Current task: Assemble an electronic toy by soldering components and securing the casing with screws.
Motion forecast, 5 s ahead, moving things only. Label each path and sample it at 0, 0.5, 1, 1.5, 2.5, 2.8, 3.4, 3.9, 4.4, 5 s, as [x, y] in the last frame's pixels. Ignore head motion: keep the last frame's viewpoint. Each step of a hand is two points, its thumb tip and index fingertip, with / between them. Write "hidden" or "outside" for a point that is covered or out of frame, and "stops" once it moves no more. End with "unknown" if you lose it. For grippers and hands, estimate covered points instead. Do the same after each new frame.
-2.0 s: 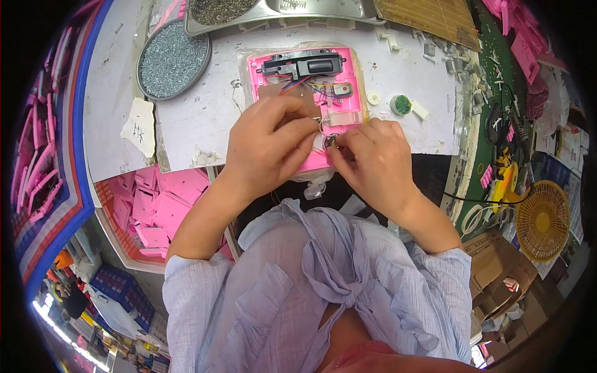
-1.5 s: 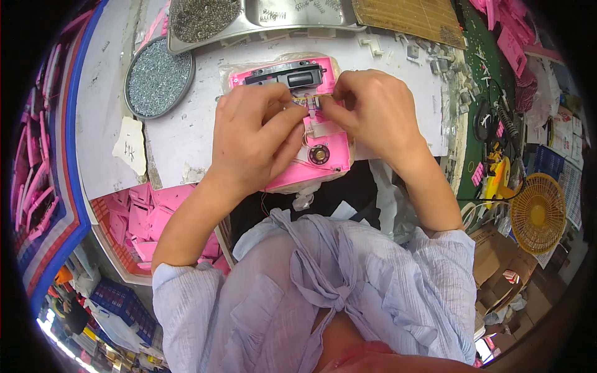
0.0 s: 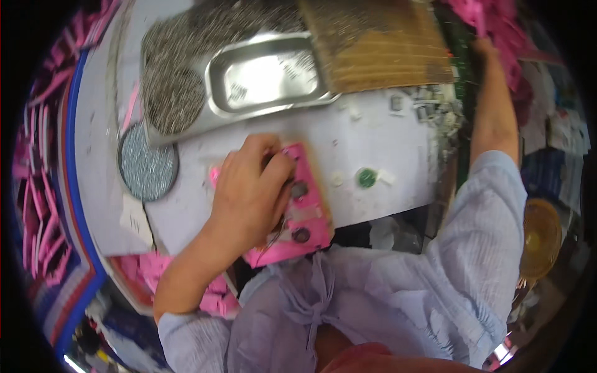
pink plastic back cover: hidden [503, 42] [493, 115] [310, 178] [184, 183] [184, 182] [185, 178] [278, 200] [272, 211] [273, 208]
left hand: [283, 184]/[286, 169] [278, 198]/[283, 192] [299, 198]/[303, 179] [222, 231]/[268, 191] [159, 216]/[163, 176] [161, 214]/[162, 175] [160, 207]/[164, 175] [266, 221]/[224, 171] [264, 232]/[220, 196] [166, 177]/[158, 168]
right hand: [469, 38]/[474, 37] [514, 61]/[514, 59] [504, 183]/[514, 158] [355, 226]/[347, 219] [308, 175]/[304, 170] [303, 177]/[305, 174] [313, 163]/[317, 155] [334, 221]/[345, 181] [319, 221]/[311, 192] [326, 219]/[320, 201]

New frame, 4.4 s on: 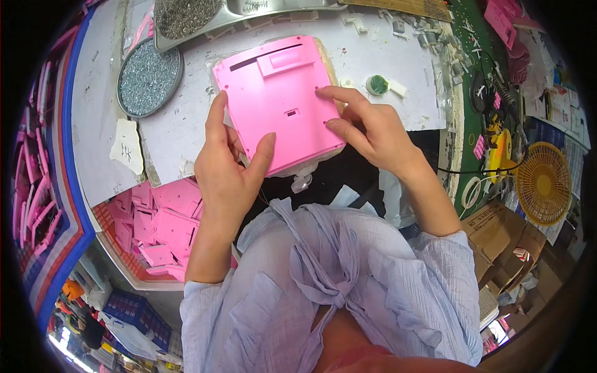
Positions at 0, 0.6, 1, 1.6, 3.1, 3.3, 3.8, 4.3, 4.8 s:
pinch of small screws: hidden hidden hidden [215, 99] [279, 101] [297, 111] [292, 106] hidden hidden
left hand: [269, 137]/[222, 98] [164, 87]/[158, 81] [155, 78]/[151, 78] [231, 87]/[229, 88] [277, 109]/[275, 104] [292, 118]/[292, 108] [291, 117]/[286, 109] [299, 129]/[302, 119] [300, 140]/[306, 130]
right hand: [331, 125]/[322, 91] [339, 119]/[331, 102] [164, 64]/[168, 58] [198, 18]/[197, 15] [314, 42]/[298, 27] [311, 112]/[288, 98] [327, 91]/[323, 82] [321, 94]/[315, 84] [336, 80]/[332, 65]

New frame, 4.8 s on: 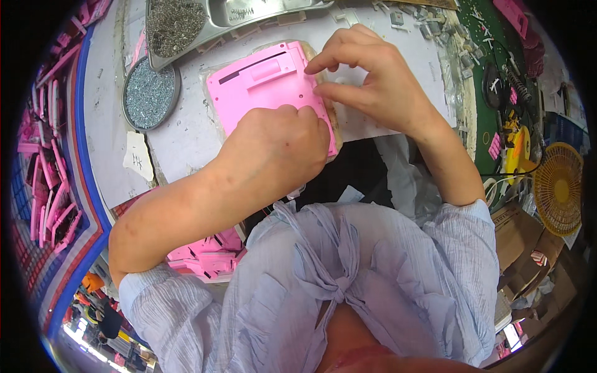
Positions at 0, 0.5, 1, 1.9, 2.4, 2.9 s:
dark grey electric screwdriver: hidden hidden outside [355, 51] [458, 164] [429, 243]
left hand: [292, 147]/[297, 138] [291, 131]/[289, 126] [289, 142]/[284, 138] [158, 93]/[148, 91] [156, 89]/[157, 95] [289, 146]/[276, 146]

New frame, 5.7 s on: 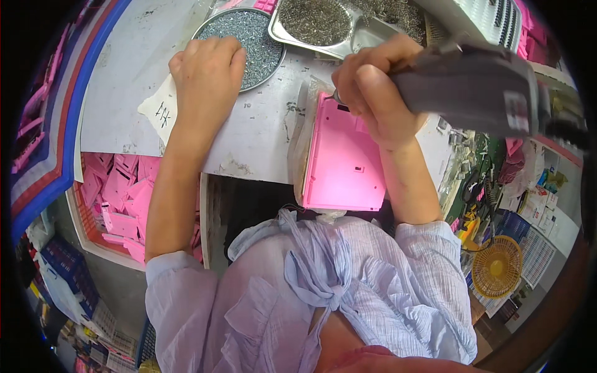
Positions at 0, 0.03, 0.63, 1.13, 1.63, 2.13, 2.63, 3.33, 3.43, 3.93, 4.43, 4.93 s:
pink toy housing with circuit board: [345, 157] [345, 157] [345, 157] [345, 157] [345, 157] [345, 157] [345, 157] [345, 157] [345, 157] [345, 157] [345, 157] [246, 149]
pink plastic back cover: [347, 156] [347, 156] [347, 156] [347, 156] [347, 156] [347, 156] [347, 156] [347, 156] [347, 156] [347, 156] [347, 156] [246, 147]
dark grey electric screwdriver: [457, 89] [453, 85] [481, 146] [480, 216] [455, 211] [453, 216] [445, 253] [506, 229] [500, 212] [491, 203] [466, 235] [519, 228]
pinch of small screws: hidden hidden [273, 99] [323, 175] [316, 176] [309, 177] hidden hidden hidden hidden hidden hidden
left hand: [246, 53]/[235, 58] [247, 52]/[235, 58] [292, 104]/[282, 99] [322, 182]/[314, 176] [273, 156]/[258, 161] [306, 189]/[299, 184] [308, 201]/[330, 176] [338, 180]/[361, 160] [352, 170]/[373, 153] [346, 169]/[370, 153] [355, 169]/[372, 151] [204, 158]/[184, 140]
right hand: [365, 73]/[374, 83] [368, 74]/[377, 83] [426, 143]/[414, 113] [449, 274]/[435, 209] [365, 239]/[371, 192] [360, 254]/[362, 212] [372, 287]/[373, 240] [485, 236]/[482, 205] [484, 212]/[482, 183] [458, 200]/[453, 186] [431, 220]/[432, 203] [517, 234]/[518, 213]

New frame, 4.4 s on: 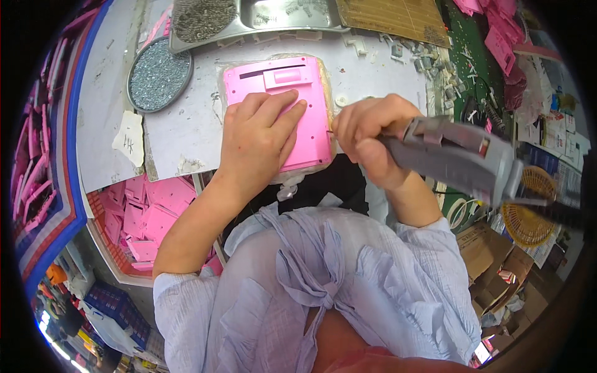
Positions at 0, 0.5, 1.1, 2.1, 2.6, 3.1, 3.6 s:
pink toy housing with circuit board: [278, 114] [192, 149] hidden hidden hidden hidden hidden
pink plastic back cover: [278, 112] [190, 148] hidden hidden hidden hidden hidden
dark grey electric screwdriver: [448, 159] [519, 117] [453, 40] hidden hidden hidden hidden
pink toy housing with circuit board: hidden hidden hidden [210, 102] [274, 113] [276, 117] [272, 119]
left hand: [292, 130]/[299, 104] [162, 169]/[143, 161] [78, 170]/[63, 181] [226, 172]/[214, 163] [272, 177]/[265, 151] [277, 186]/[292, 163] [250, 188]/[251, 177]
right hand: [355, 145]/[365, 127] [515, 124]/[499, 88] [426, 29]/[403, 13] [255, 98]/[230, 86] [304, 100]/[327, 107] [313, 108]/[335, 108] [282, 172]/[273, 157]

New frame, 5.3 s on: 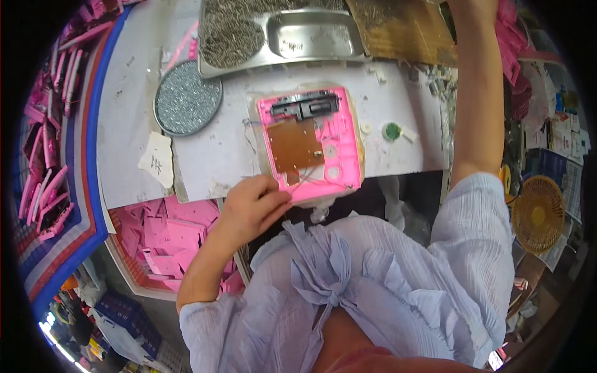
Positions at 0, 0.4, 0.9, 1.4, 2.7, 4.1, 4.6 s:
translucent white plastic piece: hidden hidden hidden [390, 80] [384, 180] [331, 150] [336, 152]
left hand: [288, 205]/[287, 196] [289, 204]/[287, 194] [286, 205]/[286, 195] [305, 104]/[304, 92] [345, 144]/[338, 138] [310, 146]/[309, 147] [308, 150]/[307, 150]

